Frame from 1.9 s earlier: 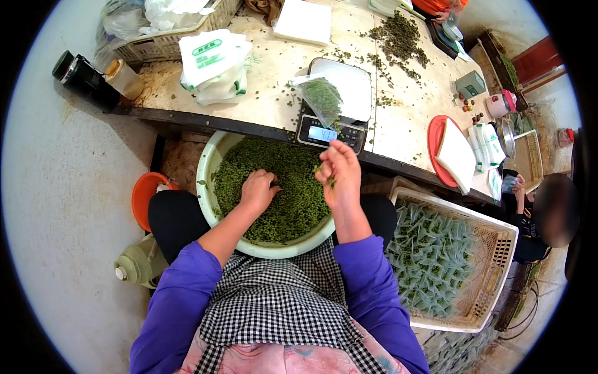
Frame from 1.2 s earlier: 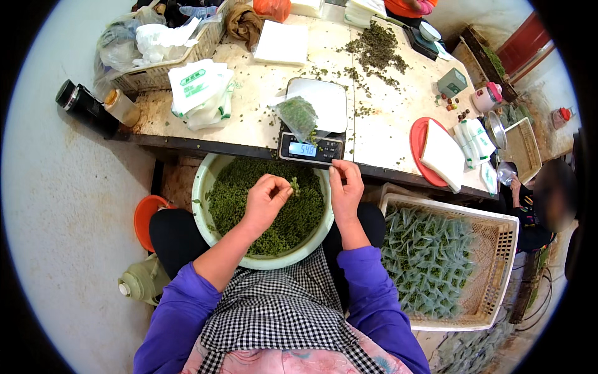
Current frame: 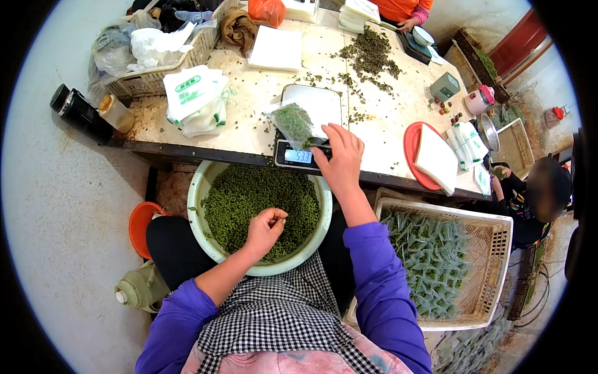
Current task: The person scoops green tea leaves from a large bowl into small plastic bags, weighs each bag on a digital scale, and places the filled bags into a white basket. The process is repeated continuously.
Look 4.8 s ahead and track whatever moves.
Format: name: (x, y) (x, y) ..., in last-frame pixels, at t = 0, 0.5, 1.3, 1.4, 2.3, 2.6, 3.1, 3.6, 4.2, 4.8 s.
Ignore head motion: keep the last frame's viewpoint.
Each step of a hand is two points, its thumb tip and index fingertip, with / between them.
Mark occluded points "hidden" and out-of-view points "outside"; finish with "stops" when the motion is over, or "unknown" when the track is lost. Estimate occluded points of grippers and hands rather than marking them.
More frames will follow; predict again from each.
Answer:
small clear plastic bag of tea leaves: (292, 122) (285, 142) (270, 246) (267, 244) (467, 229) hidden hidden hidden hidden hidden
small clear plastic bag: hidden hidden hidden hidden hidden hidden (188, 87) (193, 91) (255, 212) (220, 209)
left hand: (282, 221)/(285, 216) (261, 198)/(249, 177) (274, 248)/(270, 228) (272, 248)/(265, 228) (285, 231)/(293, 213) (276, 228)/(279, 218) (191, 120)/(188, 112) (196, 116)/(191, 116) (252, 241)/(256, 232) (224, 231)/(222, 227)
right hand: (317, 148)/(325, 130) (304, 141)/(307, 138) (271, 263)/(270, 246) (273, 258)/(272, 245) (467, 229)/(464, 229) (454, 231)/(455, 231) (360, 145)/(360, 141) (206, 107)/(220, 83) (268, 222)/(269, 217) (295, 199)/(310, 179)

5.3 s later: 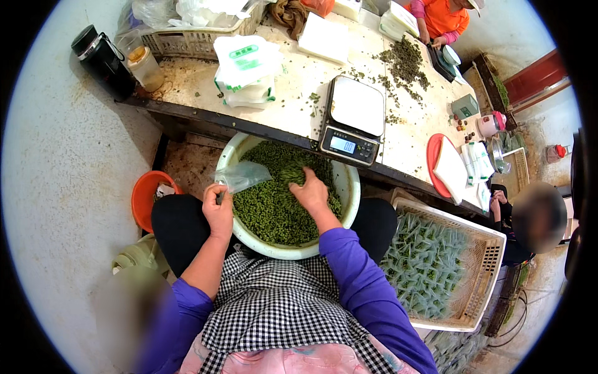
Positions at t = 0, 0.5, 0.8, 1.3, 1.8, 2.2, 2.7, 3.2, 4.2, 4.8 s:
small clear plastic bag: (243, 176) (239, 171) (238, 171) (226, 171) (250, 187) (269, 196) (287, 199) (278, 202) (278, 202) (282, 206)
left hand: (228, 189)/(224, 190) (225, 184)/(220, 183) (223, 183)/(218, 183) (223, 186)/(213, 187) (242, 197)/(238, 196) (263, 206)/(259, 201) (278, 214)/(276, 209) (271, 219)/(271, 211) (269, 217)/(268, 218) (271, 220)/(269, 220)
right hand: (290, 185)/(306, 168) (300, 151)/(317, 137) (276, 159)/(290, 147) (304, 187)/(313, 174) (283, 208)/(287, 186) (312, 178)/(316, 165) (307, 192)/(319, 167) (287, 196)/(294, 179) (286, 213)/(287, 195) (292, 208)/(289, 190)

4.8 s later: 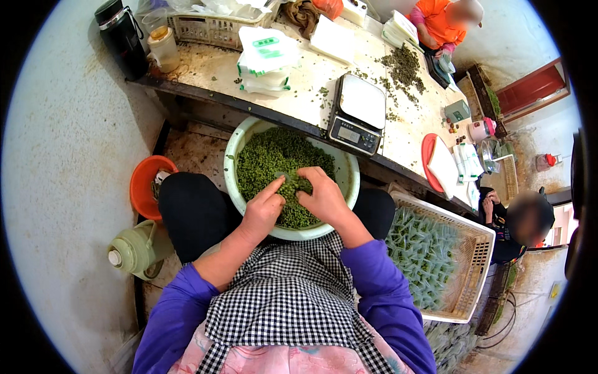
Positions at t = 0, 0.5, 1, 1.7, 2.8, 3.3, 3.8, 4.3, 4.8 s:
small clear plastic bag: (292, 188) (290, 187) (288, 186) (285, 174) (283, 171) (353, 116) (358, 95) stops
left hand: (280, 202)/(278, 202) (285, 206)/(285, 205) (285, 204)/(284, 202) (269, 173)/(268, 167) (265, 169)/(269, 164) (283, 178)/(284, 174) (301, 181)/(298, 174) (306, 169)/(304, 170) (334, 146)/(330, 146)
right hand: (302, 190)/(299, 173) (299, 195)/(303, 181) (297, 191)/(299, 175) (315, 171)/(315, 164) (336, 181)/(343, 161) (373, 120)/(374, 120) (360, 156)/(359, 151) (345, 175)/(343, 169) (335, 173)/(339, 165)

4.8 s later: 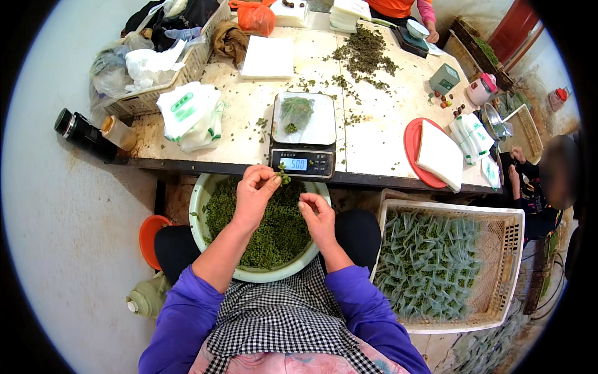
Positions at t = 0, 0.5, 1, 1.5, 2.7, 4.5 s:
small clear plastic bag: (295, 114) (295, 114) (295, 114) (295, 114) (297, 107) (490, 276)
left hand: (279, 180)/(276, 182) (276, 179)/(272, 178) (295, 130)/(295, 126) (275, 224)/(272, 219) (278, 222)/(277, 217) (293, 242)/(303, 222)
right hand: (299, 204)/(303, 193) (289, 222)/(290, 212) (288, 222)/(289, 211) (292, 214)/(293, 212) (308, 115)/(313, 108) (480, 280)/(482, 275)

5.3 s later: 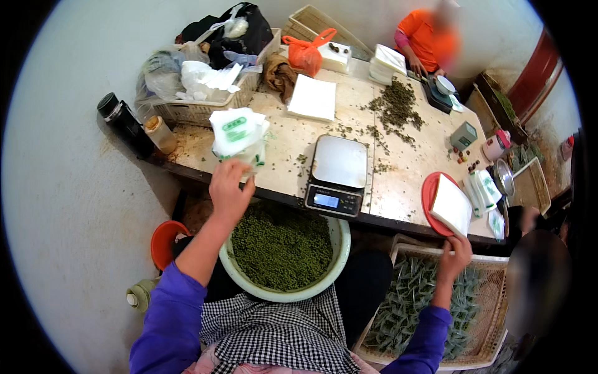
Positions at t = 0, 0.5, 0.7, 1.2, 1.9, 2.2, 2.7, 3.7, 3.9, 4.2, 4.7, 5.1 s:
small clear plastic bag: (237, 127) (235, 127) (237, 131) (270, 219) (252, 230) (257, 229) (283, 246) (285, 250) (282, 249) (285, 249) (286, 253) (320, 175)
left hand: (250, 179)/(249, 170) (240, 156)/(236, 155) (244, 157)/(237, 158) (275, 255)/(277, 247) (254, 247)/(248, 244) (253, 243)/(249, 242) (280, 257)/(277, 251) (280, 262)/(279, 259) (276, 260)/(274, 258) (277, 261)/(276, 260) (278, 263)/(278, 260) (266, 246)/(266, 242)
right hand: (451, 245)/(453, 242) (268, 161)/(276, 143) (254, 149)/(264, 135) (287, 230)/(290, 228) (278, 253)/(278, 233) (293, 230)/(294, 214) (303, 228)/(315, 212) (291, 251)/(296, 231) (288, 254)/(290, 239) (294, 251)/(295, 239) (295, 248)/(296, 243) (332, 186)/(336, 180)

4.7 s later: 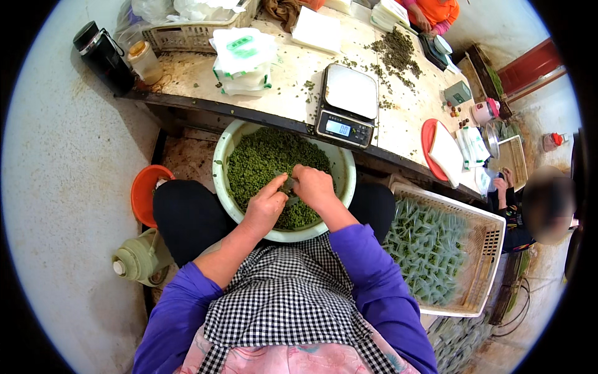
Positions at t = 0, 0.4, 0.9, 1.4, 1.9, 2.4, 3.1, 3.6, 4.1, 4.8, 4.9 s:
small clear plastic bag: (291, 188) (331, 103) (338, 91) (338, 91) (338, 91) (338, 91) (338, 91) (340, 92) (341, 94) stops
left hand: (282, 200)/(282, 196) (267, 181)/(267, 176) (266, 163)/(267, 159) (289, 174)/(290, 169) (313, 156)/(318, 136) (323, 125)/(328, 107) (295, 180)/(297, 169) (308, 167)/(310, 156) (329, 132)/(345, 111) (327, 132)/(331, 117) (317, 141)/(320, 129)
right hand: (298, 183)/(299, 176) (343, 114)/(346, 109) (333, 156)/(332, 152) (304, 176)/(308, 162) (345, 120)/(359, 112) (341, 146)/(347, 143) (347, 137)/(353, 138) (348, 117)/(355, 105) (349, 119)/(354, 115) (348, 126)/(361, 118) (345, 114)/(364, 101)

